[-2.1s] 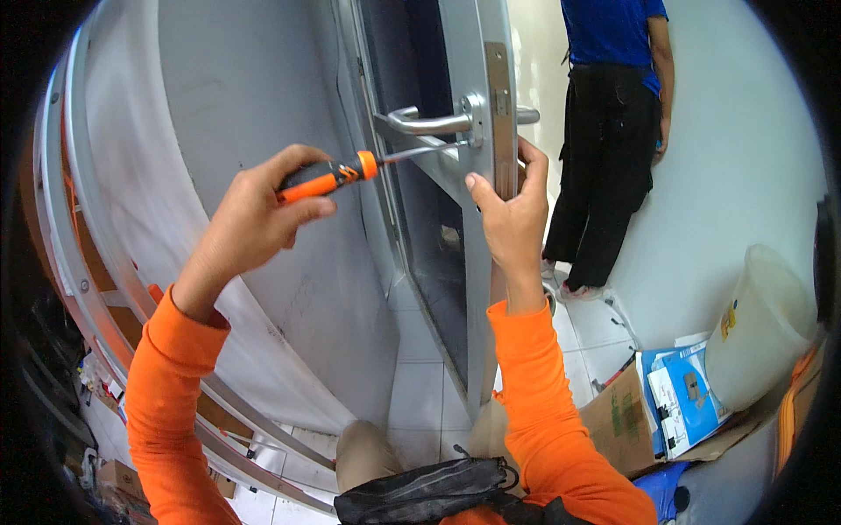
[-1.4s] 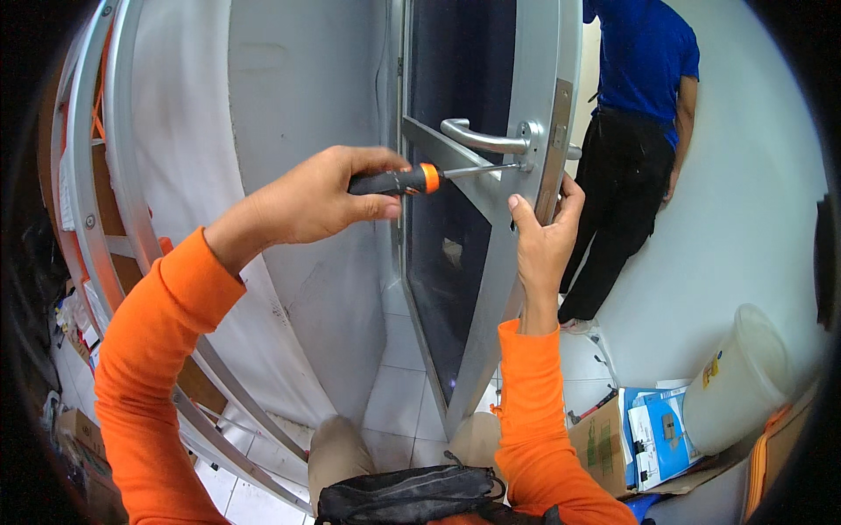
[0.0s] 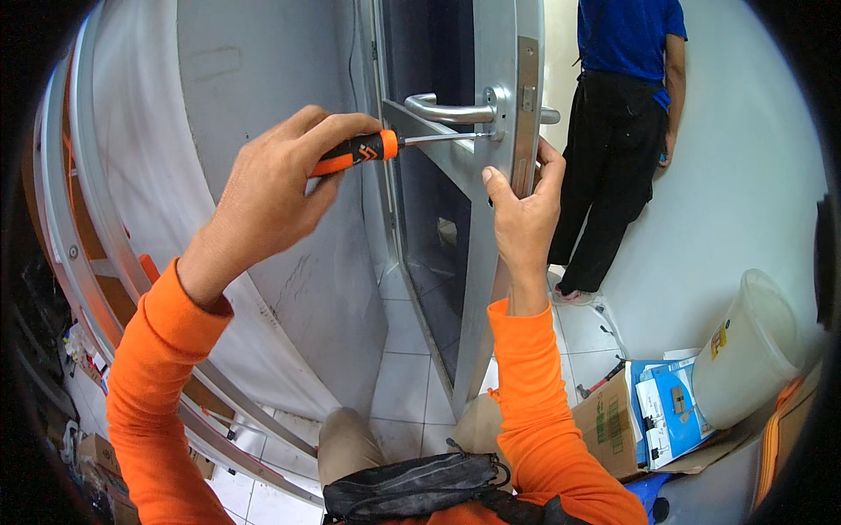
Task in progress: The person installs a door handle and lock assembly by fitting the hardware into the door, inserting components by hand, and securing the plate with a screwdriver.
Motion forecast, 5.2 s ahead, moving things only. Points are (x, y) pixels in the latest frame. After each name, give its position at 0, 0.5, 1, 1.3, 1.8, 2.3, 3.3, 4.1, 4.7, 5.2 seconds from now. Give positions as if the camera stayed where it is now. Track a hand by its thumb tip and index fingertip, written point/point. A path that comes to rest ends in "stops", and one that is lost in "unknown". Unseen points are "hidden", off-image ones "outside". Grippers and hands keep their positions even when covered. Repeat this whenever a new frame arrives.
orange and black screwdriver: (373, 147) (370, 149) (365, 143) (366, 144) (373, 149) (375, 158) (369, 151) (379, 80) (362, 104) (315, 113)
aluminium door with dark glass panels: (460, 203) (456, 202) (457, 202) (457, 204) (455, 207) (455, 207) (450, 208) (459, 190) (439, 205) (416, 206)
silver lever door handle: (444, 113) (444, 113) (444, 113) (444, 113) (444, 113) (444, 113) (444, 113) (436, 115) (400, 124) (365, 128)
left hand: (335, 168)/(357, 119) (338, 180)/(350, 131) (344, 177)/(345, 144) (338, 157)/(342, 122) (348, 180)/(356, 130) (352, 179)/(353, 148) (363, 174)/(365, 147) (400, 106)/(400, 87) (388, 131)/(386, 117) (332, 122)/(338, 123)
right hand: (491, 171)/(532, 139) (487, 171)/(528, 139) (490, 177)/(529, 140) (490, 176)/(528, 139) (511, 174)/(529, 140) (533, 182)/(532, 139) (484, 197)/(529, 136) (495, 188)/(516, 141) (469, 126)/(475, 95) (466, 143)/(469, 122)

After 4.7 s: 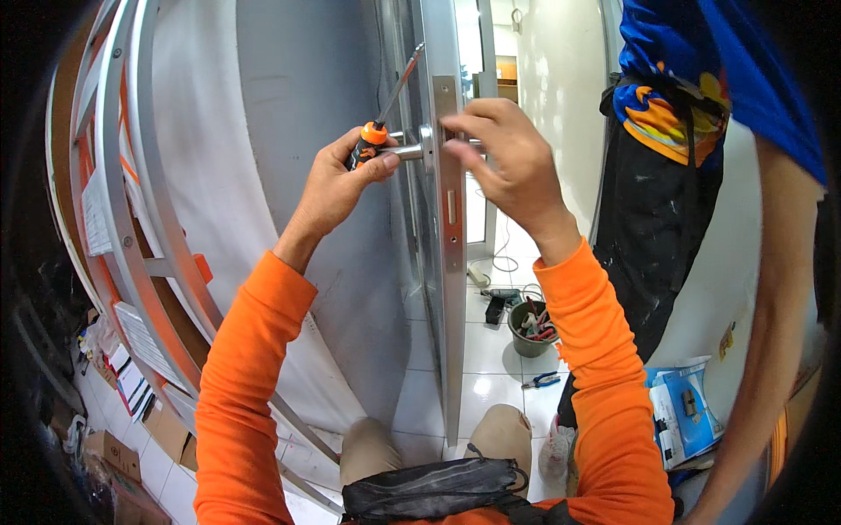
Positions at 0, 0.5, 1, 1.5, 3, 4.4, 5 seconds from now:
orange and black screwdriver: (373, 135) (337, 143) (305, 165) (329, 146) (371, 176) (432, 446) (436, 446)
aluminium door with dark glass panels: (440, 217) (423, 217) (412, 218) (411, 222) (456, 222) (479, 220) (474, 222)
silver lever door handle: (405, 151) (378, 155) (365, 158) (368, 161) (438, 149) stops
left hand: (394, 156)/(394, 146) (350, 151)/(356, 152) (327, 164)/(333, 163) (340, 150)/(351, 156) (393, 176)/(393, 167) (443, 451)/(439, 449) (445, 452)/(441, 451)
right hand: (456, 148)/(458, 123) (459, 163)/(466, 146) (461, 184)/(484, 142) (457, 164)/(453, 156) (524, 163)/(518, 122) (533, 175)/(530, 160) (548, 124)/(545, 126)

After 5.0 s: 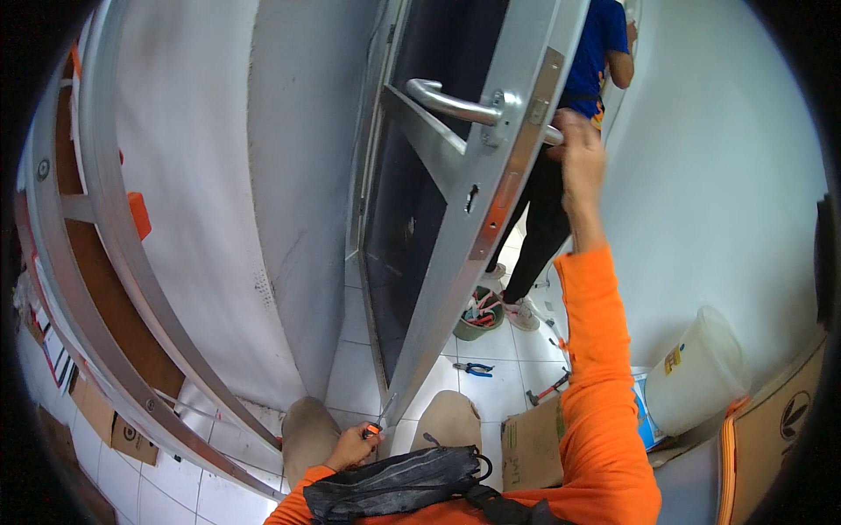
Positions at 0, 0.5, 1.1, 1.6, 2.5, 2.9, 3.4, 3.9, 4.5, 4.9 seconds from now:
orange and black screwdriver: (372, 430) (372, 429) (357, 407) (358, 406) (353, 405) (347, 401) (349, 405) (383, 346) (490, 303) (464, 309)
aluminium door with dark glass panels: (444, 197) (435, 198) (443, 196) (439, 189) (451, 183) (451, 183) (453, 200) (453, 200) (445, 281) (430, 281)
left hand: (382, 437)/(377, 435) (383, 433)/(377, 432) (370, 410)/(368, 411) (370, 410)/(369, 411) (362, 408)/(361, 408) (359, 404)/(358, 405) (359, 404)/(357, 406) (402, 353)/(393, 356) (487, 295)/(495, 285) (471, 304)/(472, 292)
right hand: (560, 116)/(551, 117) (532, 122)/(542, 100) (571, 119)/(563, 99) (560, 118)/(550, 120) (575, 126)/(559, 135) (585, 130)/(566, 132) (567, 248)/(567, 240) (484, 491)/(488, 477) outside outside

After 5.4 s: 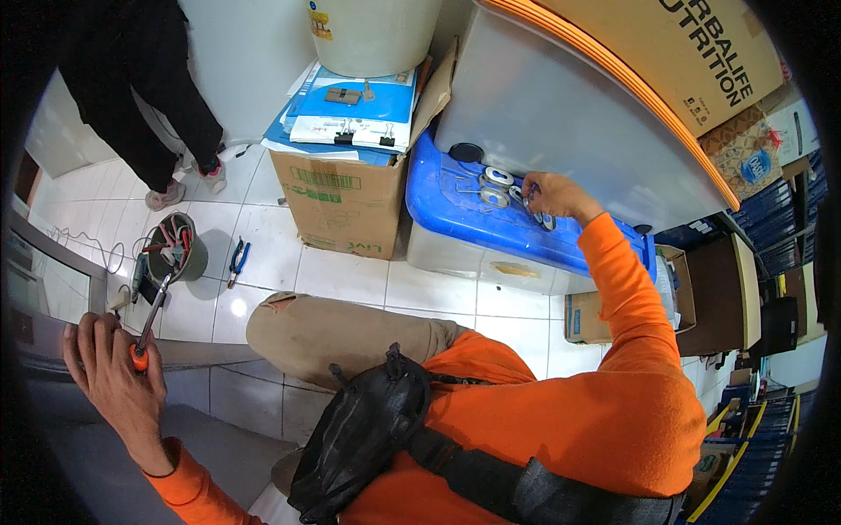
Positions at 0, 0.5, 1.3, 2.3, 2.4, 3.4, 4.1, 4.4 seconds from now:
orange and black screwdriver: (141, 352) (146, 363) (143, 401) (140, 426) (140, 425) (128, 440) (124, 444) (128, 448)
aluminium door with dark glass panels: (118, 367) (118, 370) (97, 396) hidden hidden (130, 399) stops
oval metal keyhole cover plate: (498, 175) (495, 177) (322, 187) (164, 224) (160, 227) (432, 215) (524, 213) (532, 217)
left hand: (138, 337)/(124, 335) (140, 350)/(125, 345) (136, 384)/(120, 381) (130, 403)/(124, 411) (130, 404)/(125, 411) (120, 418)/(104, 403) stops
right hand: (530, 206)/(530, 192) (509, 187)/(505, 176) (329, 180)/(304, 179) (185, 227)/(169, 206) (184, 236)/(171, 206) (440, 232)/(435, 207) (519, 212)/(515, 200) (524, 193)/(525, 189)

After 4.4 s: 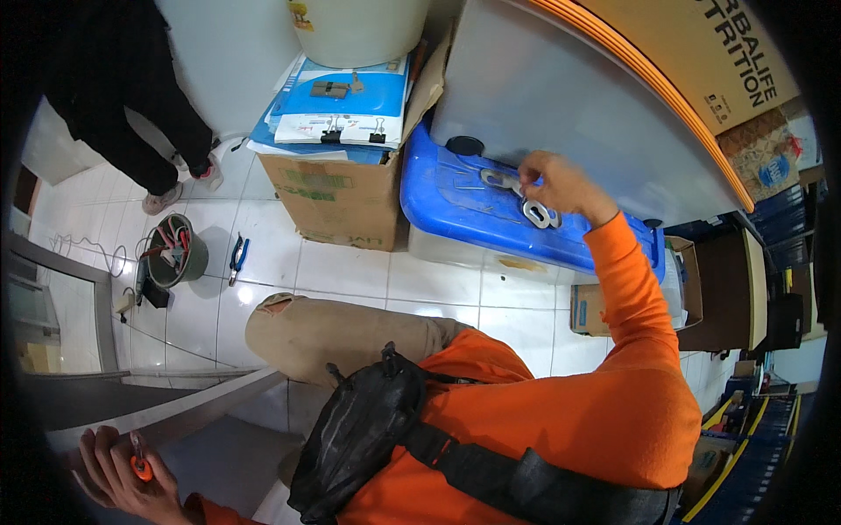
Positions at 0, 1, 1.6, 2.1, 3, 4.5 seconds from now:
orange and black screwdriver: (141, 465) (120, 513) (104, 432) (87, 408) hidden hidden
aluminium door with dark glass panels: (145, 413) (149, 432) hidden hidden hidden hidden
oval metal handle cover plate: (510, 182) (312, 341) (342, 243) (287, 280) (56, 258) hidden
right hand: (527, 188)/(529, 183) (327, 351)/(307, 335) (346, 260)/(329, 233) (293, 286)/(276, 268) (44, 262)/(40, 270) unknown

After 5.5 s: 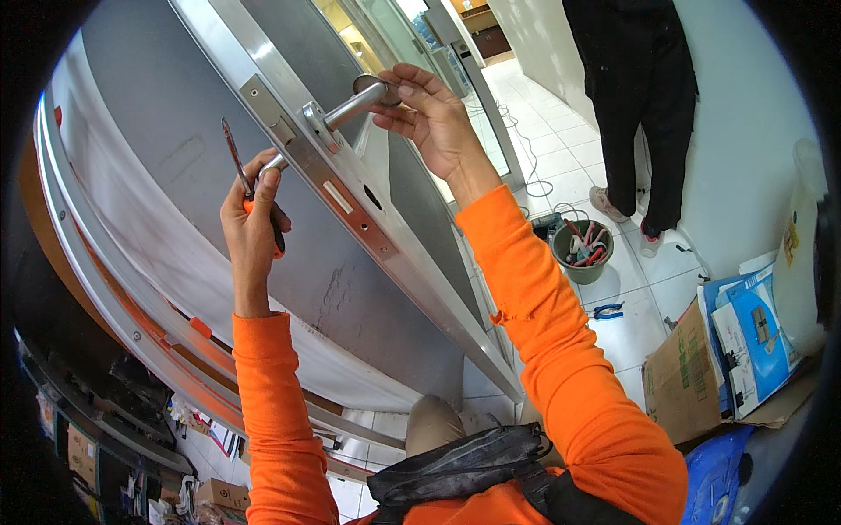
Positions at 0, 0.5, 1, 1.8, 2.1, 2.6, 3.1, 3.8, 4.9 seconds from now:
orange and black screwdriver: (250, 199) (255, 198) (258, 198) (253, 197) (215, 177) (218, 162) (214, 169) (199, 202) (510, 400)
aluminium door with dark glass panels: (371, 210) (378, 206) (379, 202) (374, 206) (352, 219) (355, 213) (352, 211) (368, 218) (484, 230)
silver lever door handle: (273, 164) (277, 164) (277, 164) (274, 164) (251, 186) (251, 186) (251, 186) (251, 186) hidden
oval metal handle cover plate: (374, 89) (373, 95) (348, 113) (326, 125) (299, 150) (266, 169) (260, 179) (299, 144) hidden
left hand: (275, 168)/(276, 158) (278, 169)/(281, 156) (282, 167)/(283, 155) (277, 168)/(279, 158) (239, 136)/(243, 158) (271, 138)/(243, 187) (263, 159)/(234, 199) (227, 168)/(241, 172) (529, 406)/(522, 413)
right hand: (401, 88)/(392, 70) (395, 109)/(394, 73) (379, 113)/(383, 106) (343, 133)/(341, 128) (335, 165)/(327, 152) (281, 256)/(284, 175) (281, 253)/(271, 185) (378, 299)/(387, 232) outside/(721, 520)

